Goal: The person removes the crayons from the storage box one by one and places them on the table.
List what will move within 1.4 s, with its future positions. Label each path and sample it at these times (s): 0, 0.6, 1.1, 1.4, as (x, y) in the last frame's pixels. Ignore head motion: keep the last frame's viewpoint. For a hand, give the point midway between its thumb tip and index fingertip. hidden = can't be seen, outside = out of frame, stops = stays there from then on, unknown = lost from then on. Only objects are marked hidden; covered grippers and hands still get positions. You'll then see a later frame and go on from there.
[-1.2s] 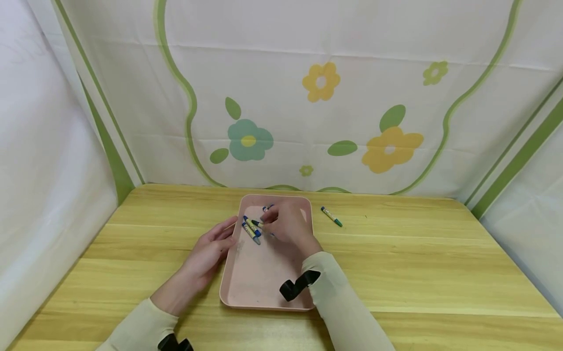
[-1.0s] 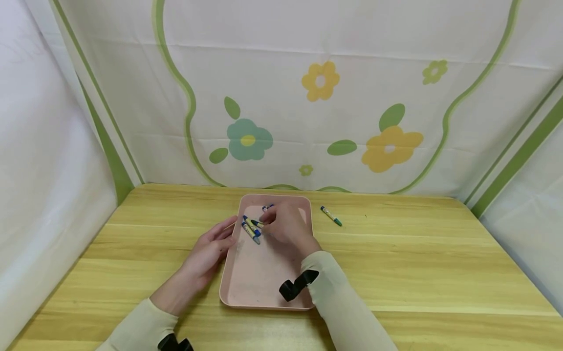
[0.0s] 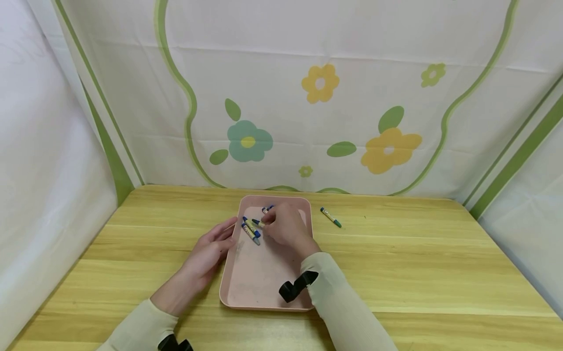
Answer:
dark green crayon with yellow wrapper: (261, 225) (262, 215) stops
right hand: (262, 226) (261, 218) (262, 215) (263, 213)

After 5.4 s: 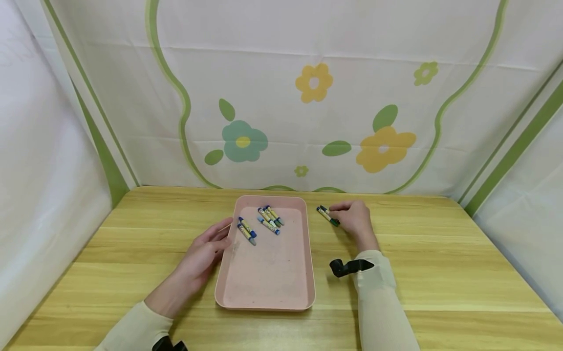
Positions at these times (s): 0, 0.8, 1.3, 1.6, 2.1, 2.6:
right hand: (330, 212) (327, 202) (320, 195) (318, 193) (314, 192) (299, 192)

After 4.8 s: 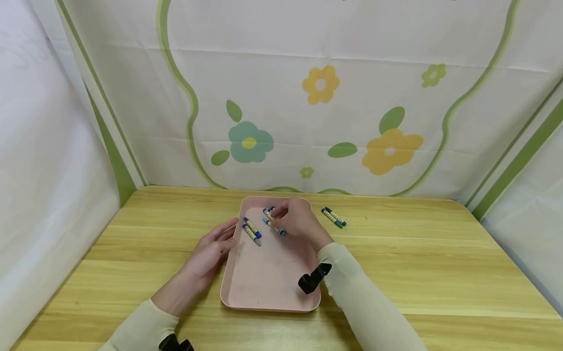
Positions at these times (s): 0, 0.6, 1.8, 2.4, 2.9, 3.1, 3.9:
light blue crayon with yellow wrapper: (274, 227) (273, 228) (267, 227) (266, 215) (273, 211) (276, 210) (296, 203)
right hand: (270, 222) (269, 227) (265, 229) (264, 217) (271, 213) (274, 212) (296, 205)

